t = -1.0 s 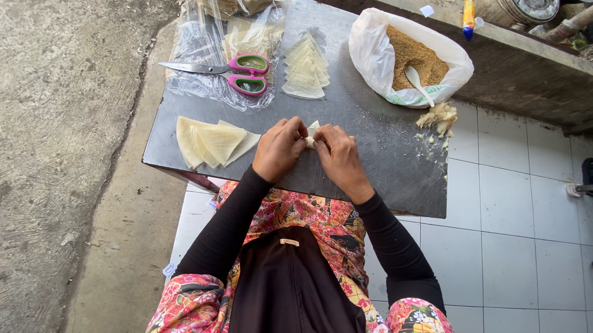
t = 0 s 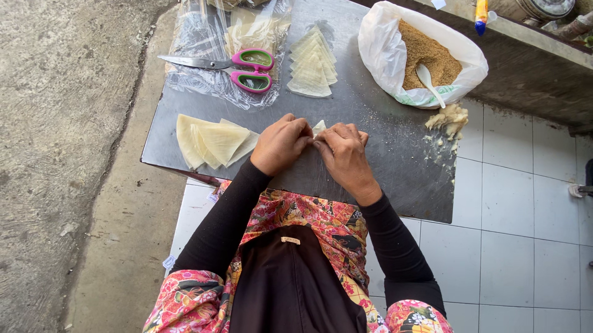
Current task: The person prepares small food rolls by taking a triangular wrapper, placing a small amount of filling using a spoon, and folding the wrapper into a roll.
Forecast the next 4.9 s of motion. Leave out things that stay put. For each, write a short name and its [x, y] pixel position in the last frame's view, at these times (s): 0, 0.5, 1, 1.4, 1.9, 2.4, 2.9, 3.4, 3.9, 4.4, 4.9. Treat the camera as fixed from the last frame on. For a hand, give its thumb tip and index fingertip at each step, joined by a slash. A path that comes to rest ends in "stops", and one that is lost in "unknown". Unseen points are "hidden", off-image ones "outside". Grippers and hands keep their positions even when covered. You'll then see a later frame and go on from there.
small rolled pastry wrapper: [316, 135] [316, 132] [315, 130] [316, 118] [317, 113] [311, 238] hidden hidden hidden hidden hidden
white plastic spoon: [429, 83] [429, 83] [429, 83] [429, 83] [429, 83] [429, 83] [429, 83] [429, 83] [429, 83] [424, 103] [424, 98]
left hand: [310, 139]/[307, 133] [311, 135]/[304, 131] [308, 127]/[304, 125] [303, 122]/[302, 117] [302, 123]/[301, 119] [310, 128]/[306, 125] [301, 93]/[289, 86] [306, 99]/[295, 98] [305, 107]/[298, 90] [305, 113]/[296, 89] [306, 112]/[305, 97]
right hand: [316, 144]/[318, 139] [315, 140]/[317, 135] [327, 145]/[320, 127] [337, 128]/[325, 102] [319, 118]/[321, 108] [315, 243]/[310, 236] [308, 206]/[306, 199] [323, 248]/[314, 226] [388, 177]/[385, 159] [418, 130]/[430, 118] [421, 114]/[429, 109]

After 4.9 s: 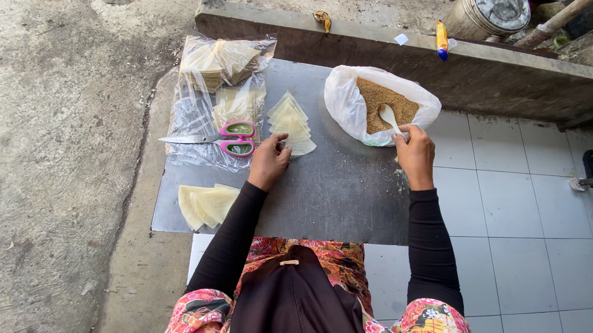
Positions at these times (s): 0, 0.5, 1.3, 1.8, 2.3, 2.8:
flat triangular pastry wrapper: [298, 143] [300, 152] [298, 158] [301, 159] [300, 165] [295, 164]
white plastic spoon: [393, 122] [397, 120] [397, 122] [396, 126] [383, 129] [311, 166]
left hand: [289, 149]/[286, 135] [286, 153]/[280, 126] [287, 148]/[284, 122] [297, 156]/[286, 148] [290, 171]/[283, 162] [283, 172]/[277, 166]
right hand: [395, 135]/[402, 130] [405, 129]/[408, 127] [404, 134]/[407, 131] [409, 130]/[406, 133] [403, 137]/[396, 138] [332, 167]/[329, 168]

